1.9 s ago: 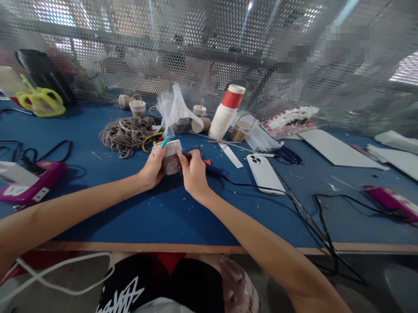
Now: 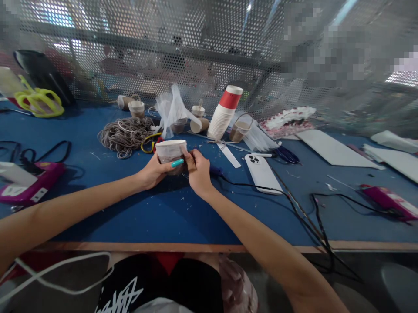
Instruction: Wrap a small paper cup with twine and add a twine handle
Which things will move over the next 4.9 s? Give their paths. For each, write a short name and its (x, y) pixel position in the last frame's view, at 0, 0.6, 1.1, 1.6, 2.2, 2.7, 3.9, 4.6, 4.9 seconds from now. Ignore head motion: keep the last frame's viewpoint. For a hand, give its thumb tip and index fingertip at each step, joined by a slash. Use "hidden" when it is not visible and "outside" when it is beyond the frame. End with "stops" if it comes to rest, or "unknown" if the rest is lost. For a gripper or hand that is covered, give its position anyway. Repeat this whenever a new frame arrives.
large twine-wrapped paper cup: (172, 156) (171, 156) (173, 155) (173, 155) (172, 152) (175, 151) (177, 145) (187, 144) (183, 151)
left hand: (179, 163)/(179, 147) (179, 164)/(181, 146) (179, 164)/(180, 147) (182, 165)/(176, 146) (182, 165)/(175, 145) (183, 164)/(175, 143) (174, 161)/(165, 137) (177, 167)/(166, 134) (180, 171)/(166, 128)
right hand: (185, 149)/(190, 163) (186, 152)/(190, 163) (185, 151)/(189, 162) (187, 149)/(188, 161) (189, 146)/(185, 158) (185, 148)/(186, 161) (200, 143)/(188, 146) (189, 152)/(195, 141) (177, 165)/(190, 138)

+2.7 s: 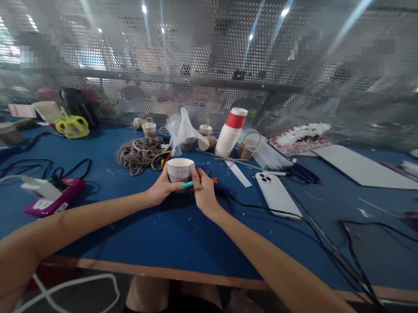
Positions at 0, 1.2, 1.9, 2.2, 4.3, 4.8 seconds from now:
large twine-wrapped paper cup: (180, 173) (182, 167) (191, 168) (188, 172) (103, 170) (103, 170)
translucent white plastic bag: (182, 130) (182, 130) (182, 130) (182, 130) (182, 130) (171, 123)
left hand: (189, 184)/(182, 162) (181, 180)/(172, 157) (183, 186)/(173, 155) (186, 190)/(173, 149) (133, 153)/(127, 150) unknown
right hand: (190, 168)/(192, 180) (205, 164)/(194, 165) (195, 173)/(201, 162) (183, 185)/(195, 158) (206, 156)/(204, 164) (181, 133)/(177, 134)

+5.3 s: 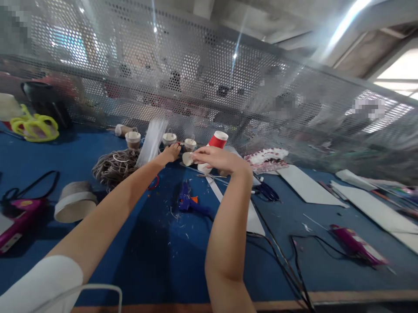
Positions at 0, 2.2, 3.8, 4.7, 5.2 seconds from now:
left hand: (182, 157)/(182, 151) (161, 146)/(165, 144) (165, 140)/(168, 139) (162, 135)/(162, 138) (156, 121)/(159, 122)
right hand: (192, 156)/(191, 160) (183, 166)/(189, 170) (168, 155)/(172, 139) unknown

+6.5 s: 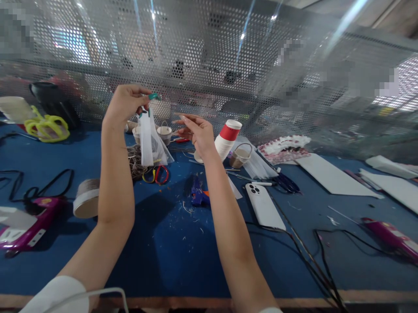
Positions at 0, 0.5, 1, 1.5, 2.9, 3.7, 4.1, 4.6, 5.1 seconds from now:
small twine-wrapped paper cup: (165, 134) (165, 134) (165, 134) (165, 134) (165, 134) (165, 134) (167, 135) (179, 144) (172, 139)
thin metal wire: (171, 106) (175, 106) (176, 108) (181, 126) (183, 183) (236, 128) (235, 136) (229, 134) (231, 125)
left hand: (151, 98)/(154, 96) (157, 105)/(160, 102) unknown
right hand: (183, 115)/(180, 115) (195, 110)/(183, 116) (193, 110)/(184, 121) (185, 112)/(188, 129) (197, 191)/(207, 167) (239, 120)/(232, 149) (231, 129)/(237, 158) (226, 129)/(225, 153) (229, 123)/(225, 148)

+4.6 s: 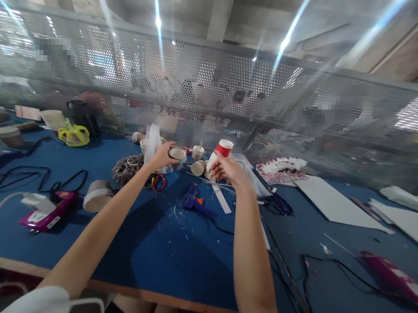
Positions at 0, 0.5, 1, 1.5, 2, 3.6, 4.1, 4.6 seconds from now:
small twine-wrapped paper cup: (177, 157) (169, 153) (177, 176) (173, 177) stops
thin metal wire: (216, 153) (216, 146) (211, 148) (214, 145) (193, 154) (198, 153) (177, 167) hidden
left hand: (178, 161)/(175, 144) (171, 155)/(167, 137) (174, 180)/(181, 165) (171, 164)/(175, 150) (179, 166)/(184, 166) (176, 166)/(180, 166) (127, 178)/(135, 172) (137, 161)/(134, 161)
right hand: (214, 148)/(212, 169) (215, 144)/(211, 165) (210, 144)/(208, 164) (216, 138)/(211, 161) (196, 145)/(190, 162) (210, 141)/(198, 155) (179, 160)/(179, 171) (161, 222)/(155, 204)

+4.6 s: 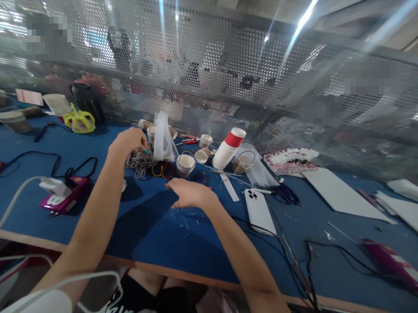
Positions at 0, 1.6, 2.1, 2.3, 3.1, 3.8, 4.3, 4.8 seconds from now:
length of twine: hidden (168, 136) (178, 132) (194, 126) (182, 132) (160, 139) (179, 132) (240, 126)
tangled bundle of twine: (140, 159) (142, 159) (150, 162) (147, 162) (144, 158) (147, 157) (144, 160) (139, 158)
left hand: (147, 149)/(143, 149) (158, 147)/(165, 132) (167, 151)/(169, 150) (162, 153)/(163, 154) (157, 142)/(158, 145) (150, 134)/(156, 138) (152, 148)/(152, 149) (130, 145)/(130, 146)
right hand: (174, 208)/(166, 191) (168, 129)/(166, 135) (189, 121)/(187, 122) (209, 116)/(206, 115) (186, 119)/(190, 130) (154, 134)/(163, 145) (179, 118)/(181, 127) (247, 107)/(245, 122)

